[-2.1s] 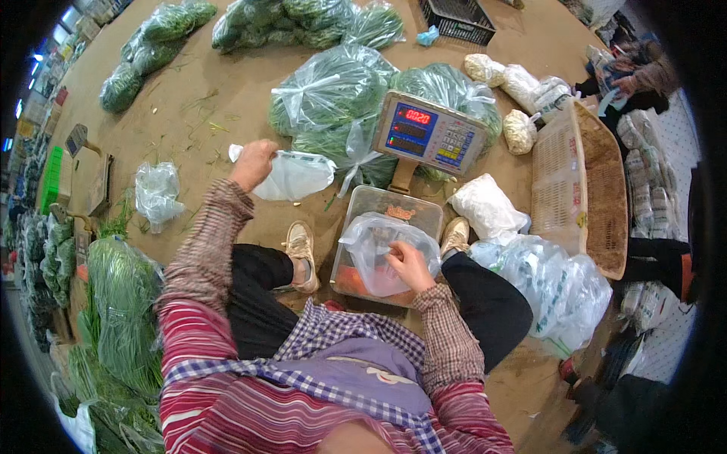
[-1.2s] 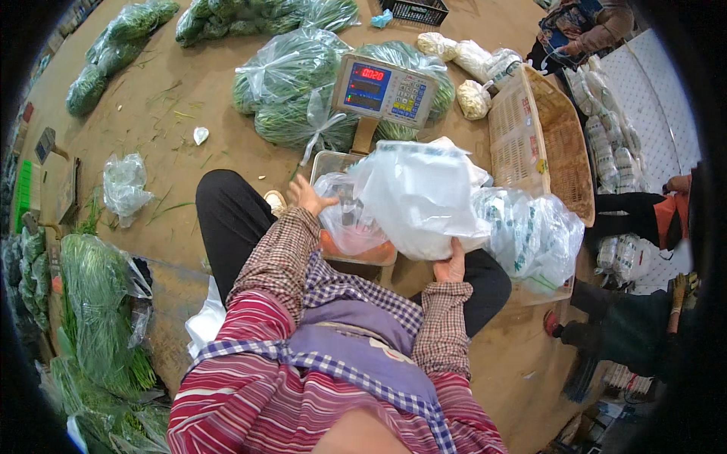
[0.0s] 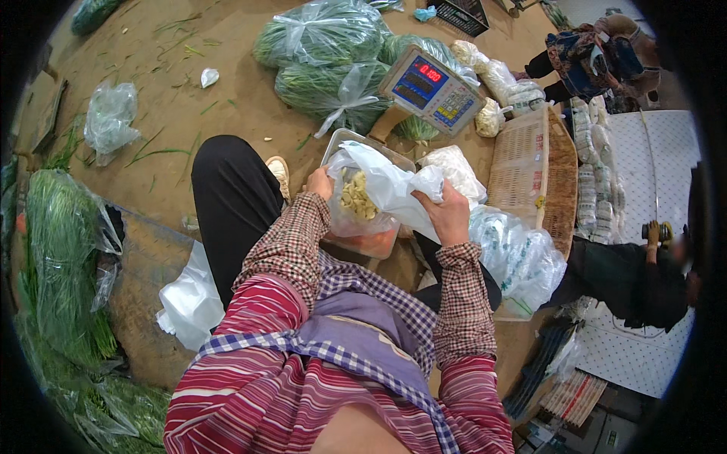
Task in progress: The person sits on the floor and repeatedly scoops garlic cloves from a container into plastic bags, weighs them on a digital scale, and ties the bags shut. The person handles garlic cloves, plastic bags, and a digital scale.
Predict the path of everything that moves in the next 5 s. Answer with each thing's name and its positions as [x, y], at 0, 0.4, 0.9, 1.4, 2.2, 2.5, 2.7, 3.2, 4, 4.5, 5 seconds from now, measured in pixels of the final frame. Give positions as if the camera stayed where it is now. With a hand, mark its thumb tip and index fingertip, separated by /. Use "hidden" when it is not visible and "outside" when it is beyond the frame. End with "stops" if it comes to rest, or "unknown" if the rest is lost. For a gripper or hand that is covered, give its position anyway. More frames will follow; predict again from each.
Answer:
white plastic garlic bag, nearly empty: [392, 187] [398, 195] [401, 199] [397, 202] [426, 200] [435, 212] [435, 208] [454, 178] [340, 100] [365, 103] [158, 139]
small clear plastic bag: [354, 202] [353, 202] [350, 199] [348, 200] [356, 196] [356, 194] [355, 196] [360, 185] [373, 190] [365, 190] [365, 190]
left hand: [330, 177]/[330, 168] [328, 177]/[331, 170] [331, 176]/[323, 170] [328, 183]/[318, 169] [340, 182]/[322, 159] [339, 168]/[318, 148] [336, 174]/[317, 157] [394, 194]/[393, 191] [318, 118]/[311, 107] [327, 119]/[327, 114] [296, 115]/[303, 111]
right hand: [414, 193]/[432, 188] [423, 198]/[439, 186] [408, 192]/[437, 183] [414, 192]/[438, 187] [458, 198]/[464, 202] [489, 219]/[482, 214] [482, 219]/[477, 215] [506, 213]/[498, 203] [405, 230]/[401, 226] [418, 240]/[422, 225] [527, 293]/[531, 294]

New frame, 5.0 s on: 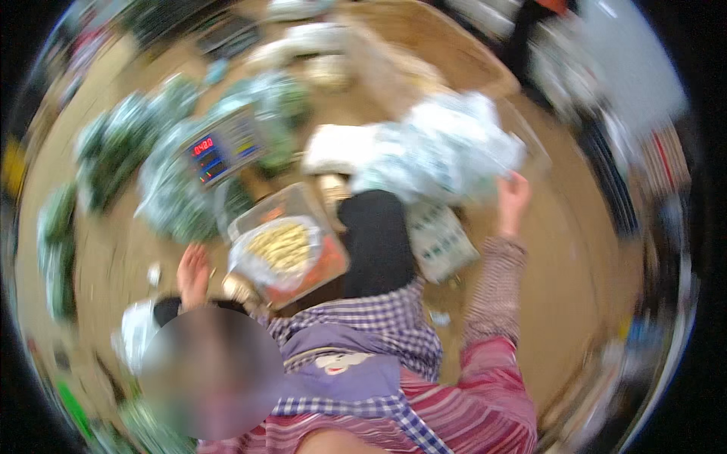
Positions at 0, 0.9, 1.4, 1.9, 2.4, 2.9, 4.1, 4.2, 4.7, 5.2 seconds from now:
white plastic garlic bag, nearly empty: [139, 329] [159, 309] [318, 101] [535, 141] hidden hidden hidden hidden hidden hidden
large translucent sack of empty bags: [443, 151] [443, 151] [443, 151] [467, 158] [444, 186] [454, 172] [456, 182] stops
full white garlic bag with green print: [441, 241] [441, 241] [441, 241] [441, 241] [441, 241] [441, 241] [462, 294] [456, 300] [408, 267] [393, 270]
left hand: [191, 251]/[195, 243] [177, 315]/[179, 316] [273, 189]/[275, 178] [454, 181]/[460, 175] [415, 275]/[422, 269] [413, 215]/[422, 204] [421, 223]/[431, 197] [428, 253]/[432, 228] [392, 253]/[388, 255] [366, 255]/[358, 254]
right hand: [503, 180]/[511, 175] [517, 190]/[530, 173] [281, 196]/[334, 92] [538, 161]/[552, 151] [411, 214]/[412, 206] [493, 178]/[486, 170] [492, 292]/[487, 292] [493, 293]/[491, 294] [380, 286]/[375, 282] [377, 300]/[375, 298]

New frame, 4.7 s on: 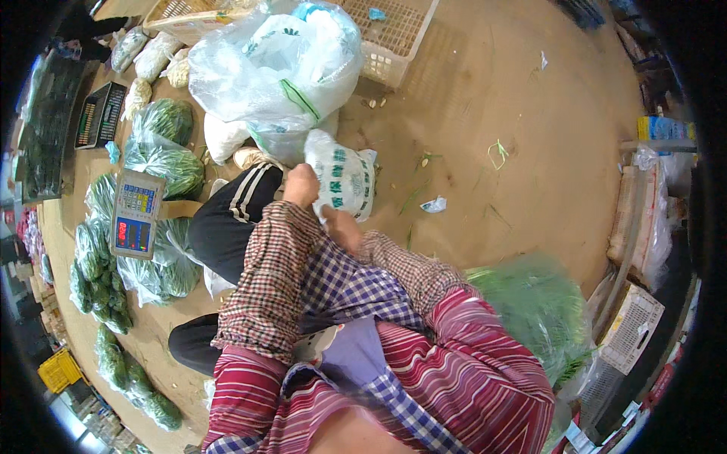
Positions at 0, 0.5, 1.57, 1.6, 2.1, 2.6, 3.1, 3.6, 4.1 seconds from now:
full white garlic bag with green print: [341, 178] [335, 190] [335, 184] [334, 185] [328, 186] [317, 191] [319, 187] [331, 186] [329, 183]
small white plastic bag corner scrap: hidden hidden hidden hidden hidden hidden hidden [380, 154] [450, 130]
left hand: [314, 180]/[313, 184] [301, 197]/[297, 201] [334, 183]/[335, 183] [333, 182]/[334, 182] [334, 178]/[337, 176] [338, 173]/[334, 174] [336, 169]/[335, 167] [324, 180]/[326, 178] [323, 181]/[325, 177]
right hand: [328, 217]/[324, 216] [340, 229]/[337, 229] [364, 171]/[361, 168] [364, 172]/[360, 169] [351, 172]/[347, 168] [340, 165]/[344, 167] [346, 150]/[348, 156] [387, 138]/[383, 142] [421, 148]/[432, 141]

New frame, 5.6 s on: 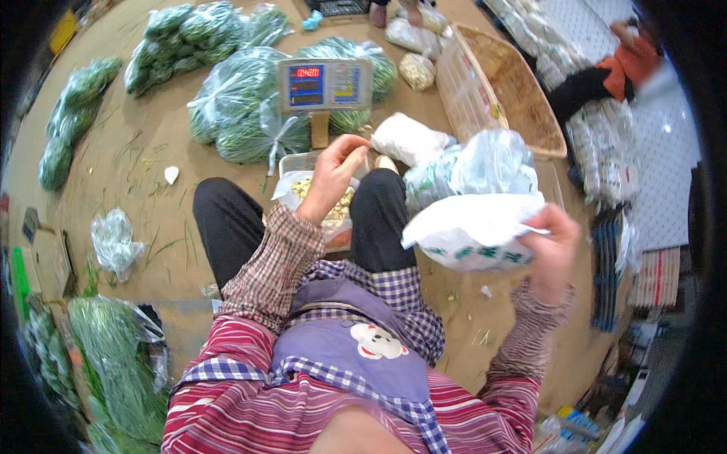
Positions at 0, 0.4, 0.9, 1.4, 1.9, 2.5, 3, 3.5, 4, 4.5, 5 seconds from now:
full white garlic bag with green print: [475, 232] [407, 256] [373, 282] [407, 277] [381, 229] [370, 238] [360, 236] [355, 231] [368, 224] [353, 214] [359, 212]
left hand: [369, 152]/[373, 147] [300, 166]/[364, 163] [322, 222]/[352, 214] [355, 210]/[365, 180] [330, 205]/[355, 199] [326, 218]/[342, 210] [326, 218]/[335, 211] [327, 216]/[339, 209] [321, 207]/[341, 203] [328, 208]/[345, 208] [332, 207]/[346, 205]
right hand: [524, 234]/[530, 231] [527, 251]/[536, 228] [386, 228]/[388, 211] [405, 250]/[405, 232] [399, 228]/[397, 216] [391, 235]/[393, 225] [375, 211]/[379, 195] [369, 171]/[370, 171] [383, 190]/[375, 202] [363, 252]/[375, 199] [369, 220]/[373, 217]

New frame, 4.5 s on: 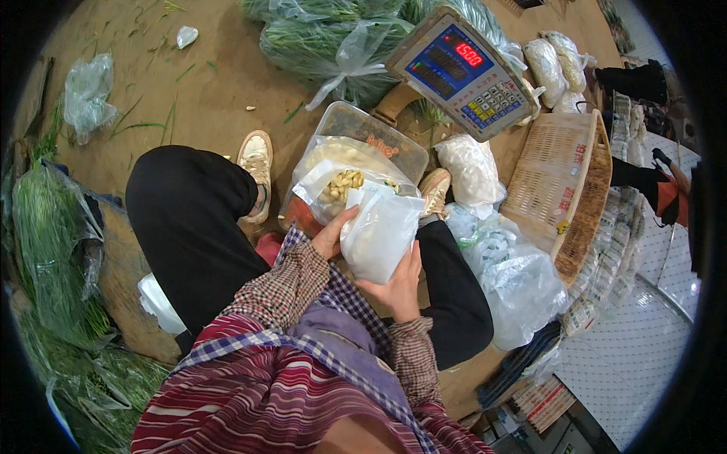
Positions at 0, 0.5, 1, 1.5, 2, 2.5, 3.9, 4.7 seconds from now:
full white garlic bag with green print: [378, 234] [386, 236] [379, 235] [390, 238] [387, 233] [391, 242] [392, 249] [387, 244]
left hand: [357, 208]/[371, 210] [361, 209]/[375, 209] [353, 205]/[370, 205] [361, 210]/[370, 212] [362, 203]/[373, 208] [365, 204]/[374, 208] [371, 210]/[376, 212] [367, 206]/[371, 206]
right hand: [364, 282]/[413, 240] [393, 259]/[398, 257] [379, 253]/[385, 256] [411, 246]/[407, 260] [409, 242]/[402, 258] [411, 249]/[403, 268] [412, 265]/[402, 280] [409, 260]/[398, 272]

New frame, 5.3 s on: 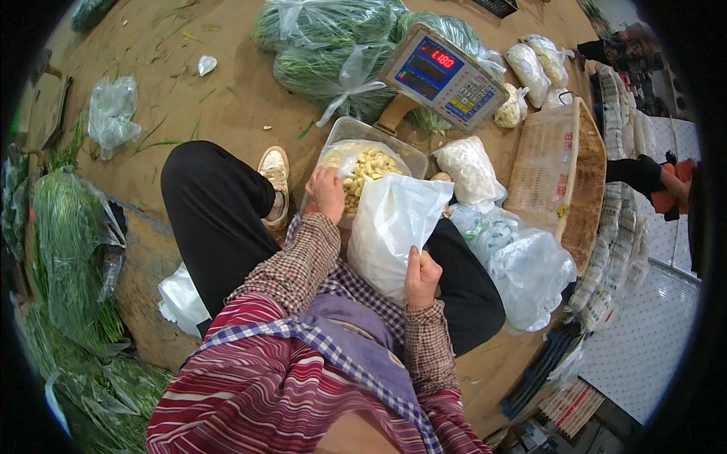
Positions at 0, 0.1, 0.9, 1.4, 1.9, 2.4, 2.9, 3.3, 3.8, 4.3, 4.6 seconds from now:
full white garlic bag with green print: [393, 233] [394, 233] [386, 226] [367, 219] [373, 222] [378, 225] [383, 231] [382, 230] [393, 235] stops
left hand: [341, 173]/[332, 166] [340, 166]/[341, 165] [342, 199]/[366, 203] [341, 204]/[356, 196] [342, 200]/[364, 201] [349, 199]/[371, 205] [351, 198]/[370, 203] [350, 197]/[371, 206] [349, 199]/[359, 213] [352, 201]/[361, 217] [350, 203]/[355, 223]
right hand: [413, 250]/[414, 266] [415, 248]/[416, 265] [403, 240]/[409, 256] [353, 226]/[362, 241] [376, 237]/[381, 255] [386, 241]/[389, 259] [396, 242]/[395, 258] [399, 247]/[397, 265] [412, 256]/[405, 273] stops

